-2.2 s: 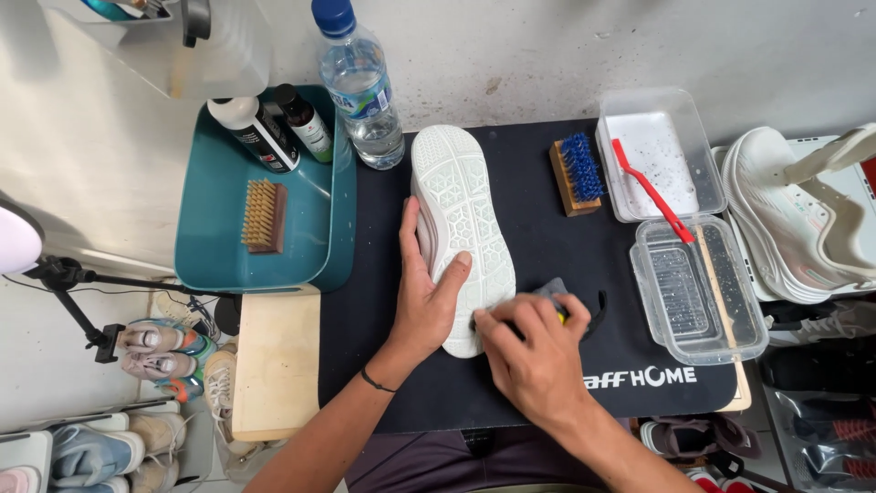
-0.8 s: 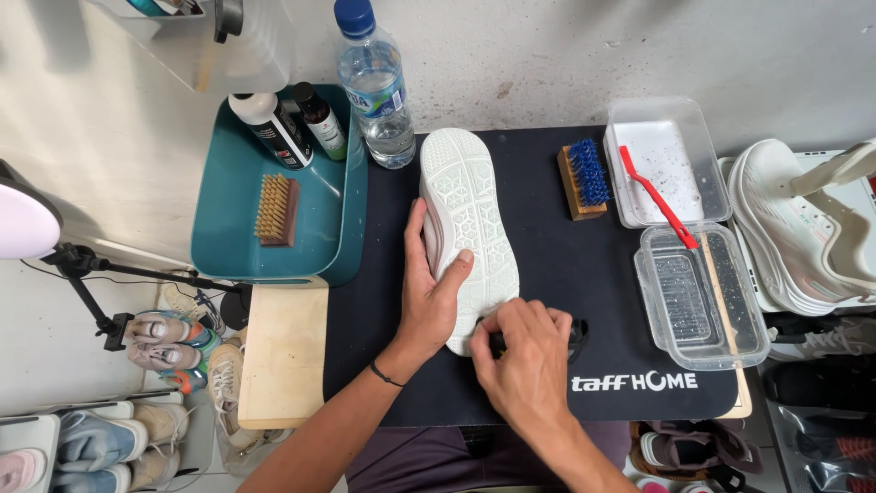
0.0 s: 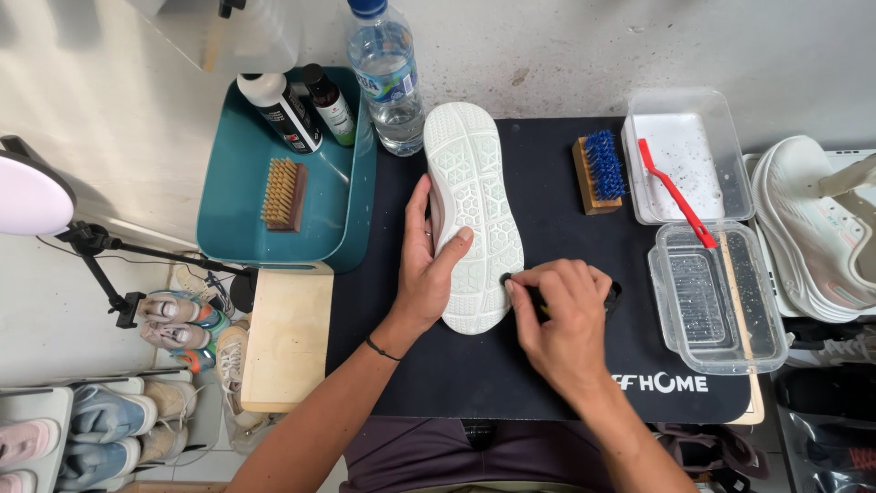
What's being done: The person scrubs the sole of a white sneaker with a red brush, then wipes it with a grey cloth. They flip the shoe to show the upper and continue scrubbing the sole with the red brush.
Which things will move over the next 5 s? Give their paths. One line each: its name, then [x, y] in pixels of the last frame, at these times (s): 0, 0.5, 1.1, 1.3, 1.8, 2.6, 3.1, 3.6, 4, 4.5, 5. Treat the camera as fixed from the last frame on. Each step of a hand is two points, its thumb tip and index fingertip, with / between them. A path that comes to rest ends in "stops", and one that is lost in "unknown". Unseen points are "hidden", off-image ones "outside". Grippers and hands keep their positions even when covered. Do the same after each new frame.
white sneaker: [474, 216] [471, 216] [476, 220] [476, 220] [478, 224] [487, 243] [462, 234] [457, 226] [468, 227] [501, 256] [486, 282]
grey cloth: [542, 299] [570, 301] [557, 256] [534, 250] [535, 254] [551, 255] [551, 170] [512, 165] stops
left hand: [464, 231]/[428, 180] [461, 231]/[425, 180] [462, 231]/[432, 178] [439, 219]/[431, 177] [451, 226]/[435, 179] [464, 254]/[455, 195] [445, 243]/[439, 179] [447, 232]/[426, 182] [469, 243]/[463, 198] [371, 272]/[424, 234] [436, 334]/[408, 271]
right hand: [512, 280]/[515, 286] [503, 330]/[509, 330] [598, 222]/[591, 212] [549, 226]/[550, 219] [556, 231]/[546, 232] [568, 224]/[553, 247] [609, 143]/[608, 136] [552, 189]/[536, 174] [475, 319]/[571, 227] [574, 317]/[635, 196] [571, 315]/[578, 192]

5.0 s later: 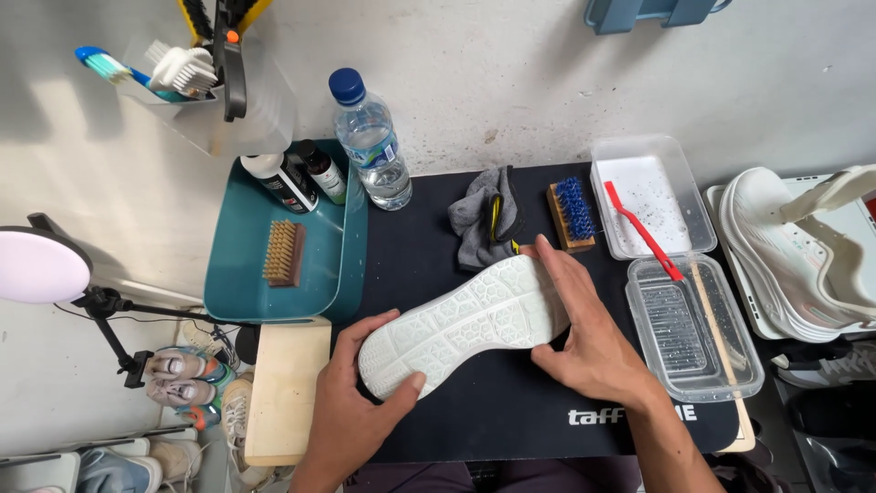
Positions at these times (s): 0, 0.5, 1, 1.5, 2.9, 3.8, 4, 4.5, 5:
white sneaker: [463, 323] [468, 324] [472, 332] [479, 332] [478, 322] [455, 332] [454, 332] [446, 334] [443, 338]
left hand: [420, 375]/[392, 316] [450, 399]/[401, 322] [443, 377]/[418, 319] [443, 325]/[451, 309] [459, 395]/[440, 307] [373, 317]/[397, 323] [363, 324]/[390, 334] [357, 394]/[374, 339] [349, 416]/[348, 361]
right hand: [545, 348]/[539, 236] [541, 336]/[533, 241] [536, 337]/[551, 253] [533, 345]/[556, 261] [524, 346]/[539, 289] [523, 349]/[532, 305] [523, 347]/[529, 304] stops

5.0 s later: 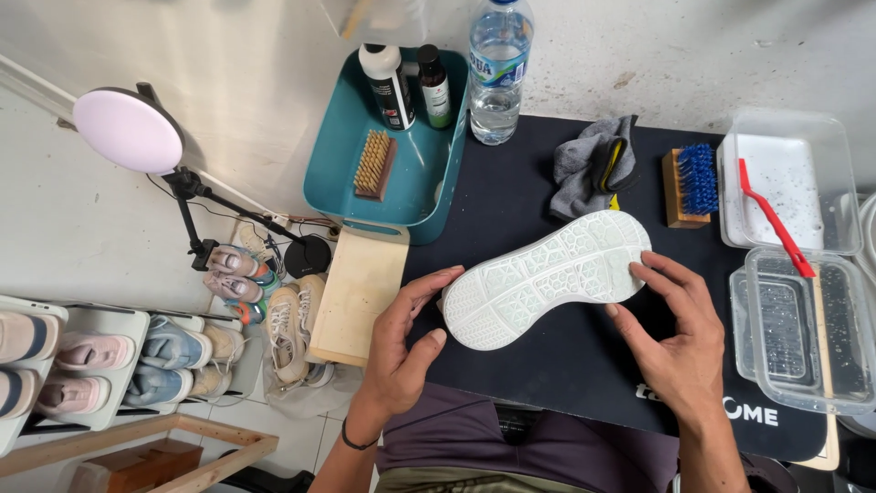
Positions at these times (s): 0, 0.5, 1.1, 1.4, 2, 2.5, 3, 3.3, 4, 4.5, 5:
white sneaker: [545, 278] [545, 279] [553, 280] [560, 268] [571, 283] [569, 278] [562, 276] [553, 278] [553, 282] [565, 284] [569, 288]
left hand: [443, 329]/[450, 276] [506, 353]/[463, 275] [524, 356]/[489, 255] [514, 319]/[480, 241] [458, 238]/[495, 256] [452, 232]/[495, 255] [454, 231]/[488, 263] [471, 261]/[478, 236] [481, 270]/[475, 235] [441, 249]/[488, 311] [449, 245]/[483, 251]
right hand: [613, 308]/[632, 269] [614, 309]/[632, 270] [621, 310]/[647, 265] [663, 303]/[695, 256] [682, 279]/[696, 251] [708, 269]/[690, 249] [707, 266]/[693, 231] [703, 270]/[690, 233] [678, 270]/[674, 242] [706, 263]/[687, 282] [700, 270]/[684, 295]

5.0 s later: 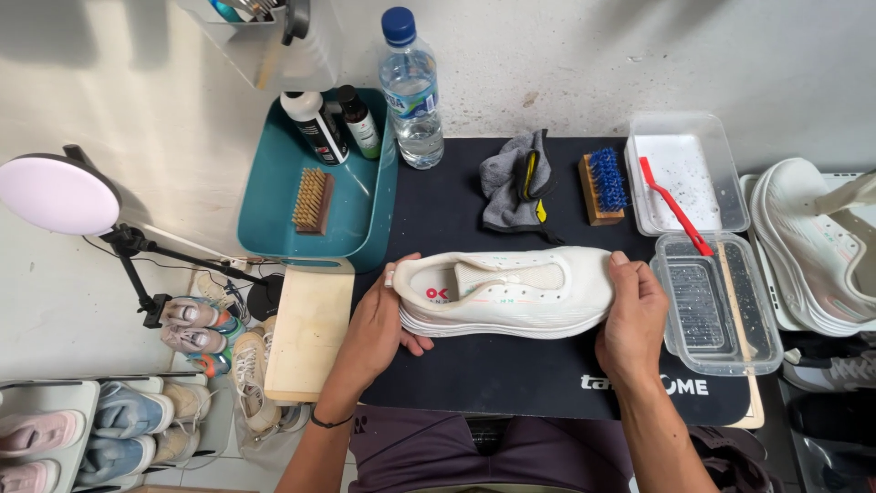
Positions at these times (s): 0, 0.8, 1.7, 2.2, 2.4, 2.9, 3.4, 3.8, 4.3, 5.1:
white sneaker: [502, 293] [506, 292] [523, 290] [520, 291] [520, 293] [515, 278] [517, 275] [518, 281] stops
left hand: [379, 268]/[419, 269] [389, 287]/[387, 271] [460, 278]/[447, 271] [448, 278]/[448, 272] [452, 283]/[445, 268] [451, 278]/[448, 223] [477, 308]/[488, 277] [484, 325]/[507, 283] [501, 329]/[507, 286] [507, 312]/[502, 274]
right hand: [619, 259]/[609, 284] [619, 260]/[609, 257] [626, 267]/[604, 250] [627, 267]/[604, 250] [622, 269]/[604, 254] [603, 278]/[627, 247] [617, 261]/[641, 235] [619, 266]/[642, 239] stops

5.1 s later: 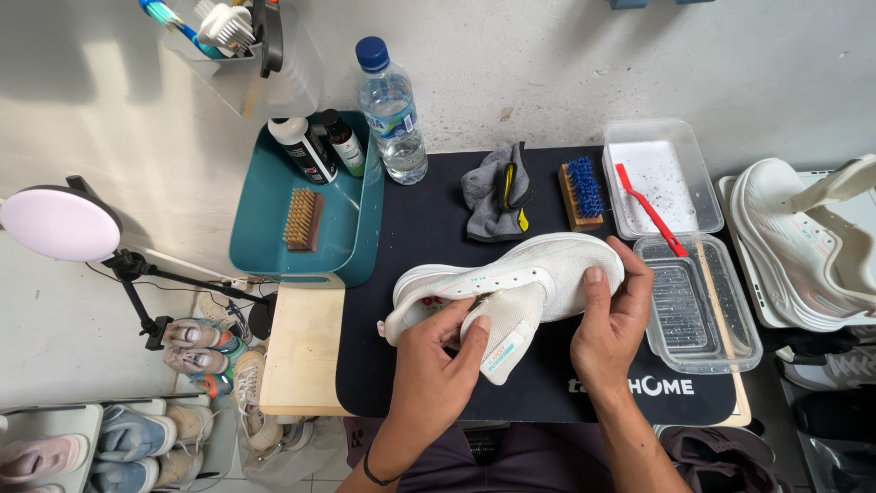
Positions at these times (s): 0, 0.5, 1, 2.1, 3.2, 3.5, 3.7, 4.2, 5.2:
white sneaker: [501, 290] [501, 288] [490, 289] [490, 322] [486, 324] [502, 317] [511, 318] stops
red brush: [650, 212] [650, 212] [650, 212] [650, 212] [650, 212] [650, 212] [643, 191] [659, 200] [673, 215]
left hand: [485, 319]/[482, 282] [523, 368]/[479, 292] [458, 326]/[456, 317] [453, 346]/[452, 306] [530, 265]/[536, 235] [551, 251]/[552, 231] [567, 255]/[565, 241] [556, 268]/[567, 235] [558, 276]/[569, 238]
right hand: [599, 272]/[615, 243] [597, 269]/[611, 244] [586, 268]/[594, 242] [559, 252]/[563, 223] [570, 239]/[569, 226] [668, 201]/[678, 196] [645, 212]/[654, 202] [673, 214]/[665, 205] [683, 248]/[679, 225]

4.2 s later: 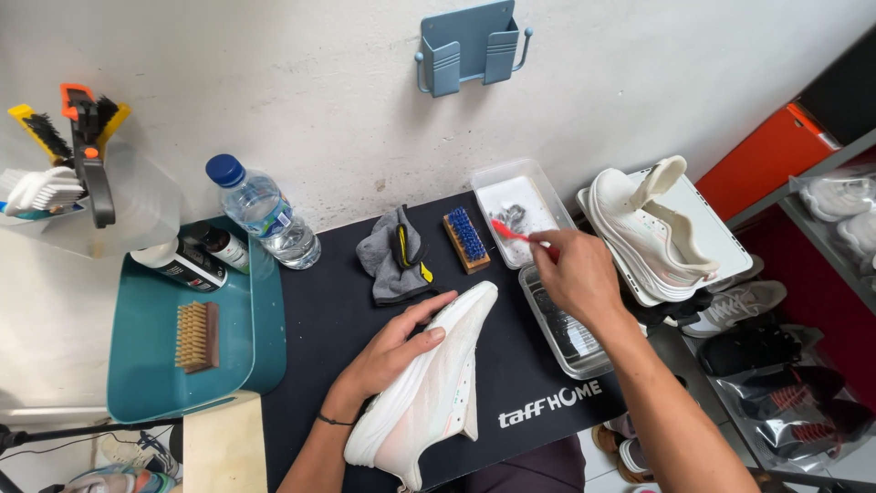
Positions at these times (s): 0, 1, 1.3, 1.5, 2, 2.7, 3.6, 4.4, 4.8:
white sneaker: [424, 383] [426, 385] [427, 385] [425, 385] [426, 384] [424, 386] [419, 340] [444, 370] [411, 361]
red brush: [523, 238] [537, 250] [539, 242] [535, 245] [545, 235] [535, 248] [590, 314] [582, 310] [568, 314]
left hand: [448, 329]/[455, 289] [452, 335]/[458, 292] [453, 336]/[459, 293] [452, 335]/[458, 292] [430, 310]/[456, 290] [434, 323]/[444, 296] [434, 384]/[384, 320] [440, 428]/[407, 351] [405, 410]/[382, 341]
right hand: [538, 247]/[531, 239] [552, 275]/[544, 255] [557, 279]/[547, 256] [554, 277]/[545, 253] [559, 273]/[554, 243] [559, 282]/[550, 255] [607, 332]/[605, 322] [594, 324]/[592, 311] [589, 328]/[583, 317]

